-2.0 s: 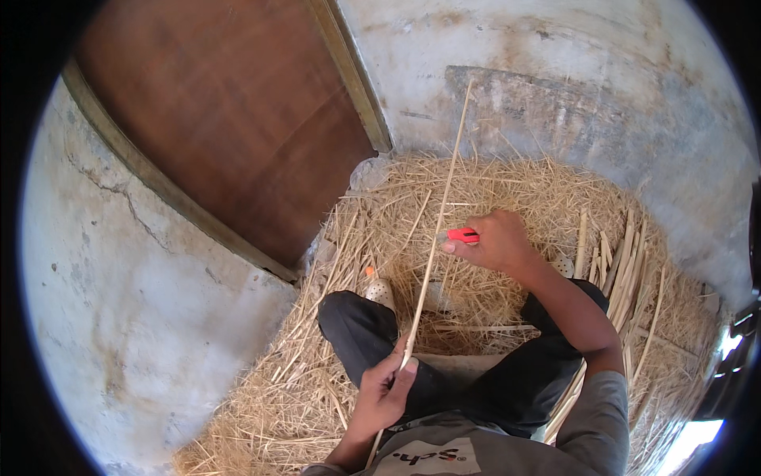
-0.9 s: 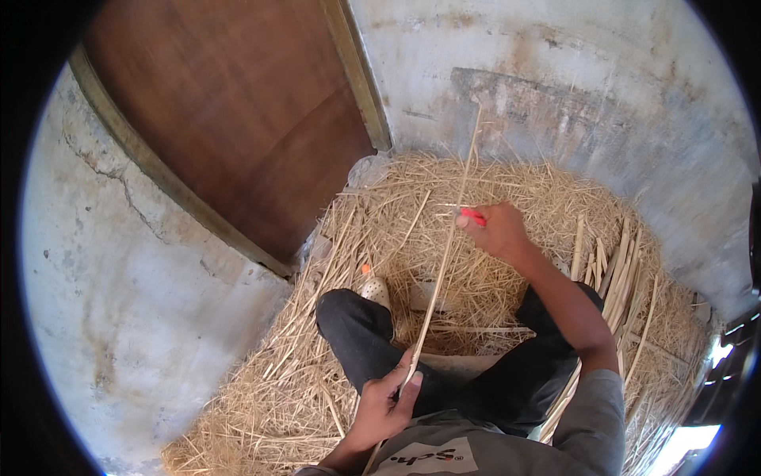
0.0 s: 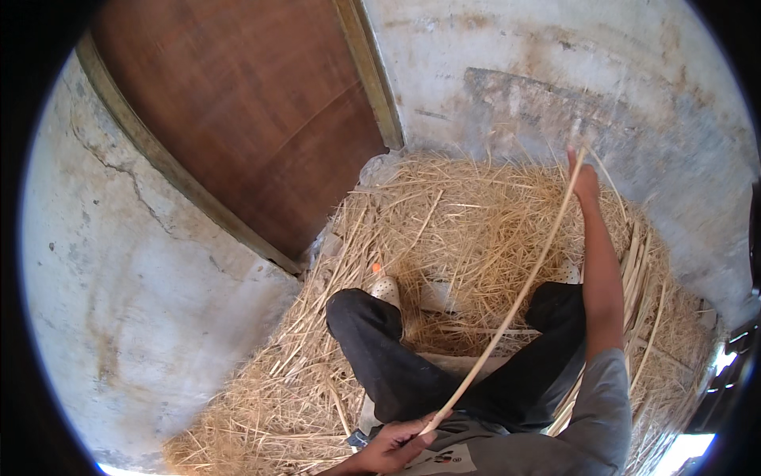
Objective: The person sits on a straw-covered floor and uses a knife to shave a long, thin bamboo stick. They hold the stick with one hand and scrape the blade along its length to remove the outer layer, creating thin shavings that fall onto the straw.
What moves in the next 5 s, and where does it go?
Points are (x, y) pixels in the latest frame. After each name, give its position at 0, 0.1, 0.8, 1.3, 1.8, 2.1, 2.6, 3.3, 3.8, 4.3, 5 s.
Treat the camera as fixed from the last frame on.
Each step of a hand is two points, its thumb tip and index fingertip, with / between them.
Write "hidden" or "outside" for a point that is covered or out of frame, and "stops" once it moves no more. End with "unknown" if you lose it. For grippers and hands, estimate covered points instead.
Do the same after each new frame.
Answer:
long thin bamboo stick: (514, 309) (474, 309) (443, 271) (457, 285) (500, 294) (436, 288) (450, 273) (462, 286) (483, 284) (483, 301) (406, 136)
red utility knife: hidden hidden (467, 246) (502, 174) (523, 181) (536, 186) (476, 260) (512, 178) (541, 166) (592, 172) (593, 191)
left hand: (431, 430)/(441, 404) (422, 422)/(433, 398) (418, 358)/(434, 335) (421, 379)/(440, 359) (420, 421)/(444, 402) (401, 376)/(422, 361) (414, 380)/(433, 361) (429, 401)/(439, 378) (433, 412)/(443, 388) (421, 422)/(434, 406) (413, 81)/(426, 67)
right hand: (564, 151)/(571, 176) (560, 161)/(569, 185) (450, 261)/(481, 252) (487, 175)/(511, 189) (552, 145)/(561, 174) (513, 178)/(532, 206) (458, 265)/(485, 253) (493, 174)/(514, 197) (519, 161)/(532, 173) (587, 165)/(590, 198) (588, 186)/(593, 212)

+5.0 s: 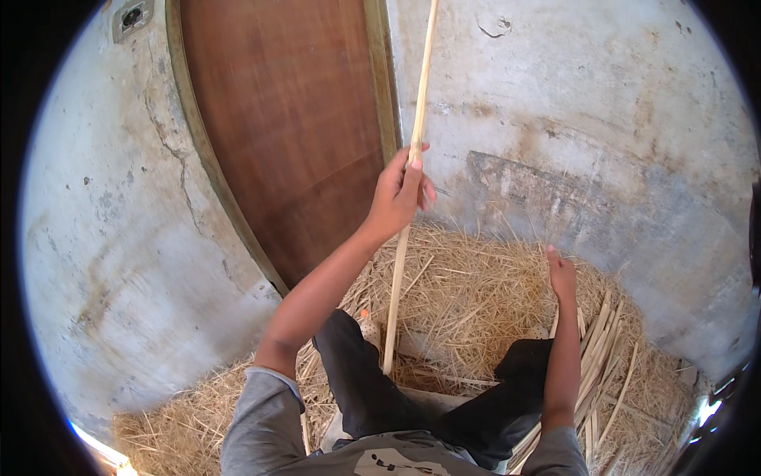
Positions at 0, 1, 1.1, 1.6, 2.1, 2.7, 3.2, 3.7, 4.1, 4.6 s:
long thin bamboo stick: (410, 190) (445, 222) (440, 211) (444, 213) (438, 220) (432, 253) (427, 250) (416, 241) (416, 258) (420, 246)
red utility knife: (552, 251) hidden hidden outside stops
machete with wooden handle: hidden (550, 457) (550, 457) (550, 457) (550, 457) (572, 376) (421, 250) (416, 280) (406, 266) (432, 308)
left hand: (419, 158)/(429, 150) (447, 173)/(450, 183) (442, 150)/(444, 161) (444, 60)/(450, 80) (434, 40)/(443, 57) (437, 63)/(443, 83) (403, 55)/(415, 83) (391, 49)/(403, 79) (378, 54)/(395, 78) (389, 52)/(403, 71)
right hand: (552, 250)/(557, 273) (491, 460)/(493, 466) (491, 462)/(495, 468) (519, 461)/(530, 460) (512, 464)/(520, 465) (516, 437)/(517, 434) (394, 337)/(399, 331) (392, 335)/(402, 320) (390, 337)/(392, 322) (408, 361)/(409, 358)

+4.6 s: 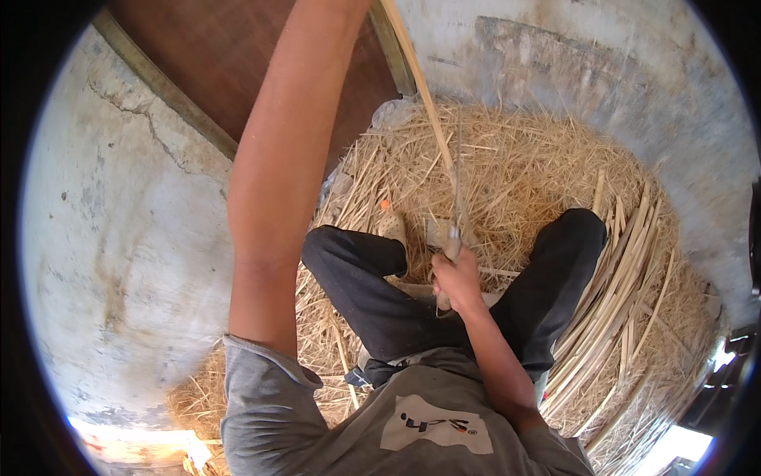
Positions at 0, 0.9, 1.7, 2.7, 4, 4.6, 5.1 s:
long thin bamboo stick: (428, 105) (435, 125) (427, 104) (452, 97) (420, 101) (457, 103) (457, 105)
machete with wooden handle: (458, 190) (440, 181) (429, 162) (435, 135) (431, 162) (453, 157) (451, 141)
right hand: (436, 259)/(437, 255) (423, 235)/(431, 214) (418, 243)/(426, 222) (419, 229)/(432, 205) (427, 243)/(438, 223) (431, 236)/(438, 220) (427, 227)/(437, 205)

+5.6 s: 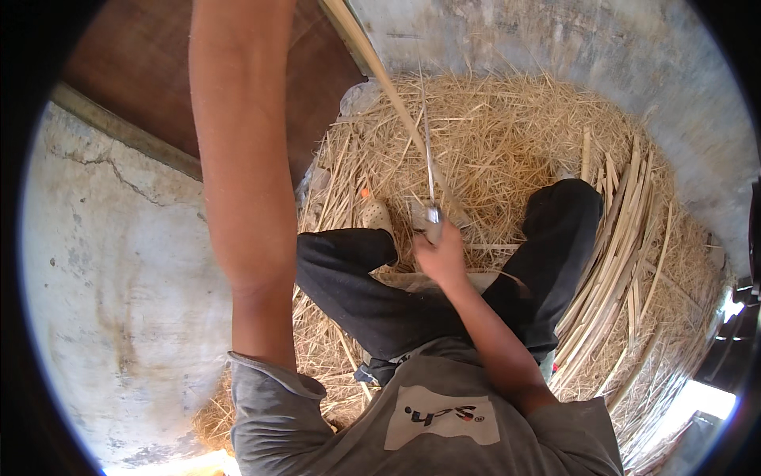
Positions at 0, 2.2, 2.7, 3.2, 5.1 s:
machete with wooden handle: (429, 161) (456, 220) (433, 211) (470, 236) (378, 156)
right hand: (417, 228)/(423, 214) (468, 255)/(471, 261) (454, 254)/(456, 249) (477, 256)/(483, 253) (379, 250)/(386, 231)

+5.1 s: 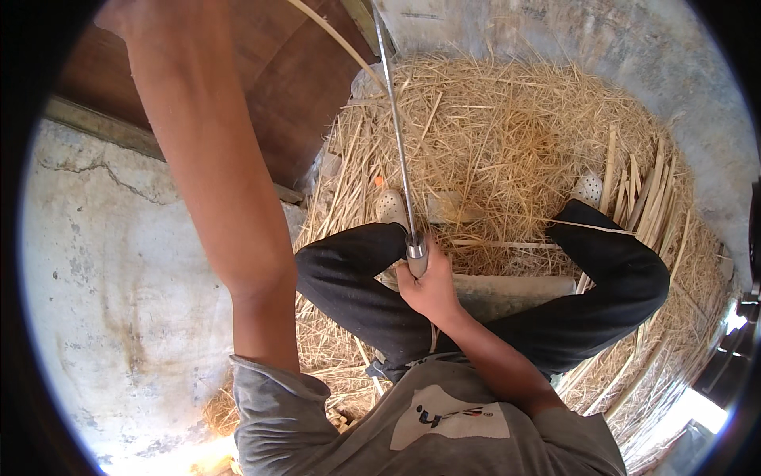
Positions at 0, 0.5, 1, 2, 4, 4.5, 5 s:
long thin bamboo stick: hidden (368, 55) (362, 55) (348, 57) hidden hidden (365, 62)
machete with wooden handle: (401, 155) (418, 149) (421, 153) (432, 180) (456, 206) (435, 194) (408, 167)
right hand: (401, 260)/(409, 239) (407, 244)/(415, 219) (423, 245)/(431, 217) (423, 248)/(425, 231) (455, 271)/(454, 263) (425, 256)/(430, 251) (415, 268)/(420, 257)

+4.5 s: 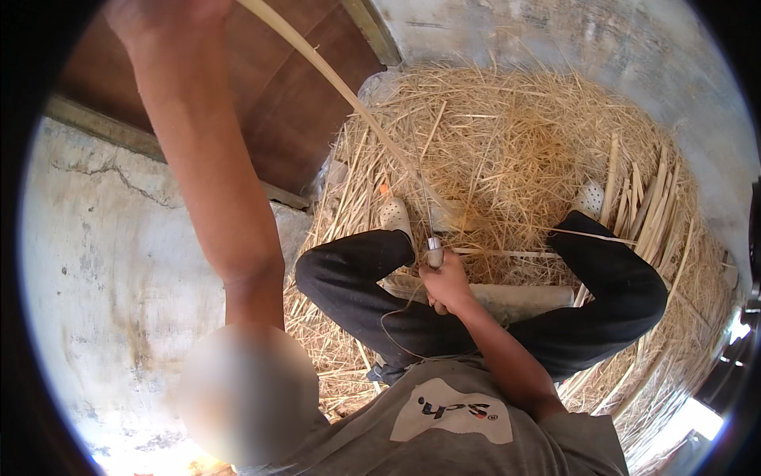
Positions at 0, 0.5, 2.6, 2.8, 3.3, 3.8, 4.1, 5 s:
long thin bamboo stick: hidden (342, 95) (326, 109) (313, 95) (329, 102) (342, 89) (341, 85) (336, 84)
machete with wooden handle: (427, 208) (400, 182) (415, 200) (442, 235) (392, 173) (424, 168) (419, 181) (426, 197)
right hand: (418, 268)/(423, 263) (408, 280)/(413, 269) (422, 257)/(425, 251) (438, 274)/(442, 274) (387, 274)/(392, 260) (415, 265)/(418, 259) (405, 255)/(410, 244) (420, 255)/(424, 242)

